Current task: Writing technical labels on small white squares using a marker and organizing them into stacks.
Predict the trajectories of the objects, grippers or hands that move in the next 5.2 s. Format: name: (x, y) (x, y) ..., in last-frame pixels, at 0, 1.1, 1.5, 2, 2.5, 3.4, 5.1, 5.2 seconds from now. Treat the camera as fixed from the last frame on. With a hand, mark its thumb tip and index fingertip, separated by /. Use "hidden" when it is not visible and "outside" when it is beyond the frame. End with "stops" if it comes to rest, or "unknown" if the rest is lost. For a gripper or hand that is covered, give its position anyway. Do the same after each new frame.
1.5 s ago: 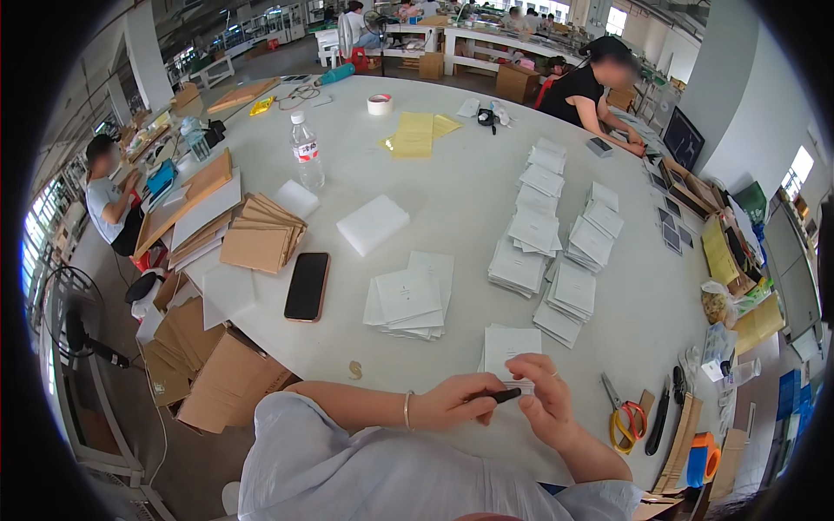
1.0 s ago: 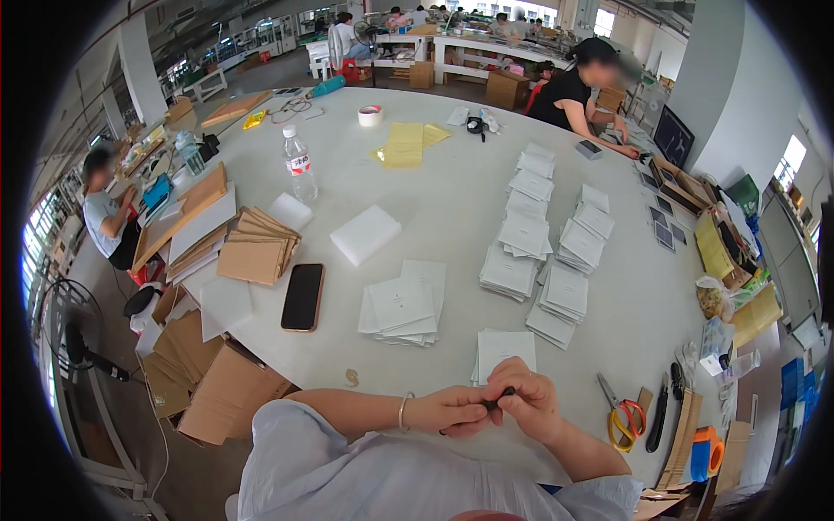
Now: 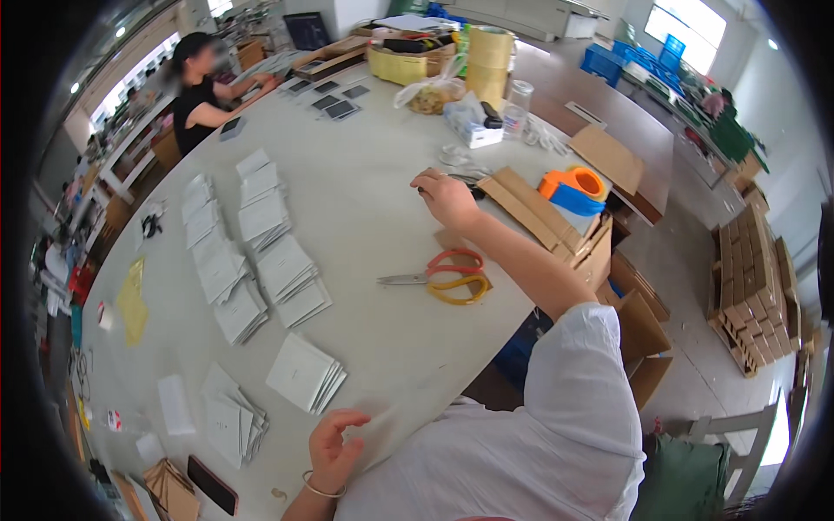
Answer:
thick black marker with white lettering: hidden hidden hidden hidden hidden (553, 296) (288, 455) (219, 488)
left hand: (361, 440)/(359, 417) (429, 412)/(440, 381) (427, 413)/(436, 386) (432, 413)/(441, 385) (434, 414)/(448, 384) (466, 418)/(452, 390) (262, 457)/(273, 453) (213, 479)/(225, 474)
right hand: (425, 193)/(415, 185) (608, 226)/(610, 220) (603, 220)/(605, 206) (606, 218)/(607, 218) (607, 216)/(610, 218) (527, 339)/(524, 325) (332, 424)/(348, 409) (350, 399)/(361, 382)

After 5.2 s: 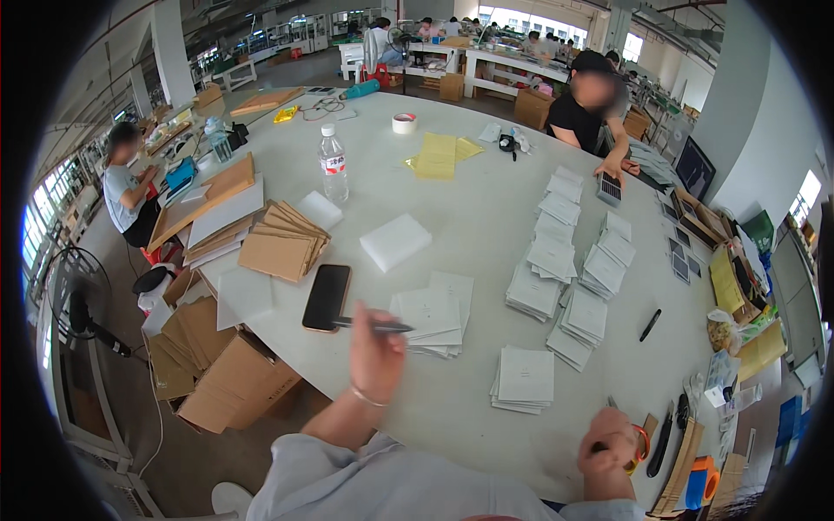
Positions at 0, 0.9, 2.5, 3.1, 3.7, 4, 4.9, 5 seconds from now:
slim black marker pen: (650, 324) (650, 324) (650, 324) (650, 324) (650, 324) (650, 324) (700, 363) (694, 342)
thick black marker with white lettering: (374, 326) (489, 375) (584, 361) (597, 362) (568, 370) (638, 346) (680, 350) (671, 347)
black marker cap: hidden (467, 355) (394, 279) hidden hidden hidden hidden hidden
left hand: (381, 316)/(401, 332) (494, 355)/(520, 368) (400, 258)/(396, 255) (499, 389)/(512, 362) (513, 399)/(523, 352) (508, 397)/(521, 352) (499, 399)/(517, 355) (500, 399)/(518, 354)
right hand: (575, 439)/(581, 437) (521, 405)/(529, 382) (580, 346)/(574, 354) (604, 349)/(583, 351) (554, 350)/(551, 354) (628, 315)/(622, 319) (680, 342)/(688, 344) (667, 336)/(671, 336)

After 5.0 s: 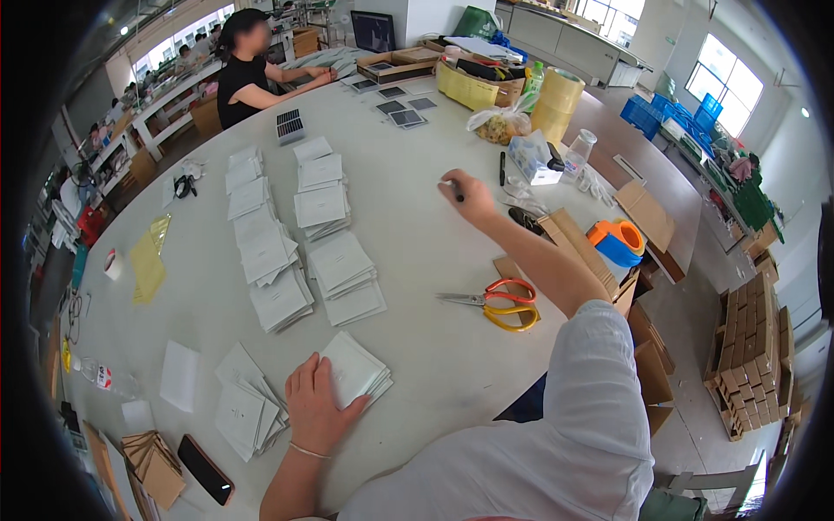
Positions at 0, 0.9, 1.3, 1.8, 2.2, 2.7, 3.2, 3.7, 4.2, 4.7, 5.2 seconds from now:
thick black marker with white lettering: (456, 190) (383, 334) (375, 339) (375, 344) (381, 341) (386, 353) (387, 343) (377, 331) (377, 335) (383, 334) (389, 348)
small white square: (349, 366) (349, 366) (349, 366) (349, 366) (349, 366) (349, 366) (349, 366) (260, 378) (249, 395) stops
left hand: (362, 400)/(325, 362) (367, 395)/(328, 356) (368, 392)/(328, 355) (369, 392)/(330, 356) (370, 392)/(329, 357) (373, 393)/(329, 360) (370, 392)/(329, 357) (279, 404)/(243, 376) (366, 398)/(327, 364) (367, 397)/(333, 369) (366, 398)/(333, 369)
right hand: (442, 187)/(448, 182) (354, 343)/(352, 333) (338, 347)/(353, 348) (340, 350)/(356, 349) (346, 345)/(363, 350) (353, 360)/(370, 361) (355, 352)/(370, 356) (343, 336)/(357, 343) (343, 342)/(359, 345) (349, 343)/(367, 347) (357, 356)/(373, 356)

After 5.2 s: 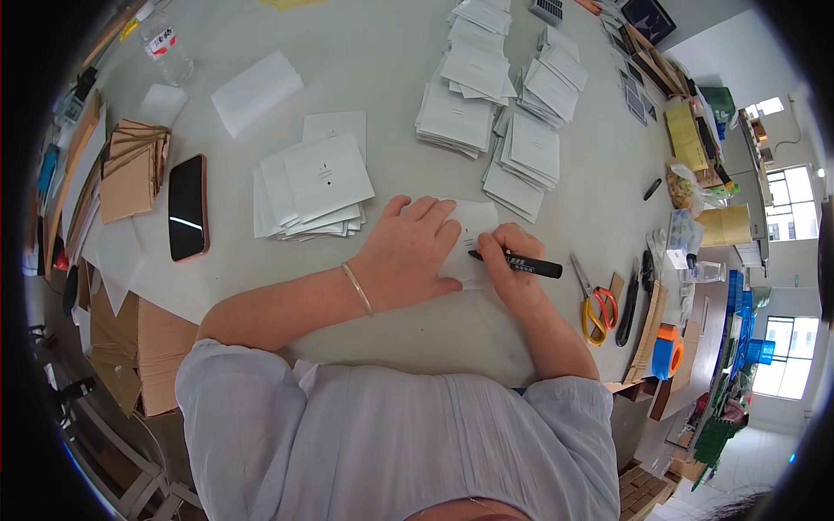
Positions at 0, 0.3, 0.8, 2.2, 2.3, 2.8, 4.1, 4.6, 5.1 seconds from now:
thick black marker with white lettering: (517, 263) (517, 263) (535, 244) (513, 263) (516, 263) (538, 251) (550, 234) (555, 239) (545, 243)
small white square: (468, 238) (468, 238) (392, 180) (344, 168) (344, 168) (344, 168) hidden hidden hidden
small white square: hidden hidden (466, 240) (466, 240) (466, 240) (466, 240) (359, 176) (362, 172) (303, 186)
left hand: (449, 283)/(452, 231) (449, 282)/(453, 231) (375, 214)/(377, 161) unknown
right hand: (480, 240)/(494, 254) (481, 239)/(493, 253) (510, 216)/(509, 232) (477, 239)/(492, 253) (477, 241)/(493, 255) (515, 224)/(512, 239) (536, 213)/(534, 227) (532, 221)/(531, 230) (528, 216)/(528, 232)

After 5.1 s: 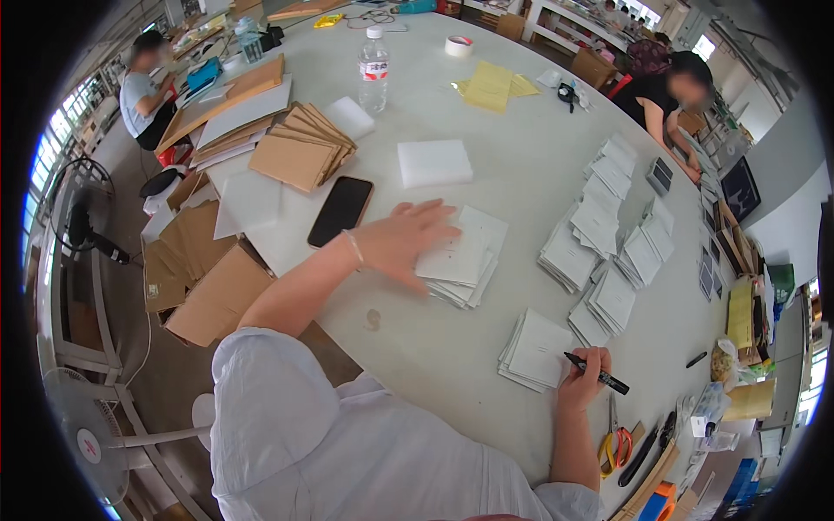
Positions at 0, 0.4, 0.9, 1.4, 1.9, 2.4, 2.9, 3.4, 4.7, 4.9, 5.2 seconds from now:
thick black marker with white lettering: (597, 373) (598, 371) (600, 371) (602, 367) (594, 367) (607, 364) (597, 354) (584, 365) (580, 372) (574, 380) (569, 380)
left hand: (420, 284)/(453, 234) (442, 292)/(487, 242) (477, 303)/(512, 241) (545, 368)/(536, 310) unknown
right hand: (592, 348)/(587, 360) (598, 346)/(591, 359) (599, 347)/(591, 358) (609, 345)/(596, 354) (600, 345)/(586, 356) (611, 345)/(603, 351) (590, 338)/(592, 341) (561, 350)/(568, 347) (556, 357)/(561, 360) (551, 365)/(556, 368) (546, 365)/(553, 369)

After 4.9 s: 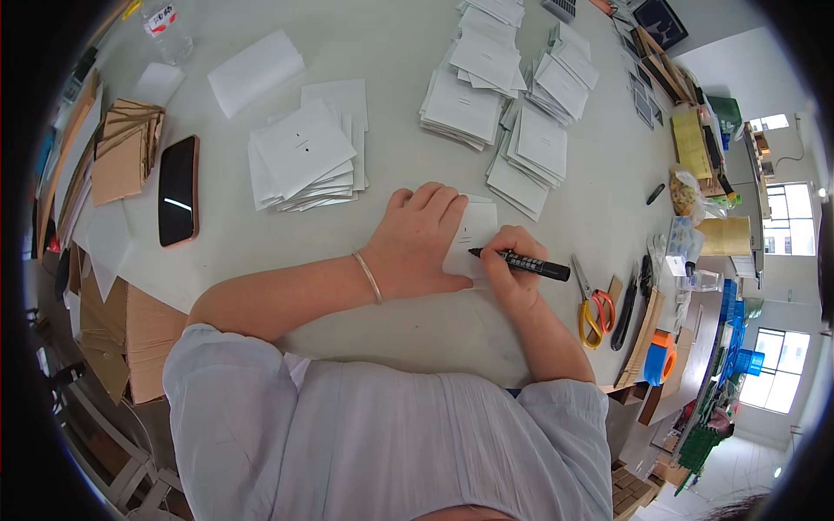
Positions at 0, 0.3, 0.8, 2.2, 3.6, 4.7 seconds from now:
thick black marker with white lettering: (521, 263) (515, 265) (521, 264) (515, 244) (539, 238) (516, 256)
small white square: hidden hidden hidden (463, 234) (392, 147) (328, 142)
left hand: (461, 278)/(463, 202) (462, 277)/(464, 203) (461, 276)/(462, 202) (443, 280)/(456, 218) (366, 195)/(371, 136) unknown
right hand: (486, 252)/(493, 254) (480, 255)/(489, 257) (486, 255)/(494, 257) (480, 235)/(486, 239) (511, 225)/(517, 227) (481, 246)/(487, 250)

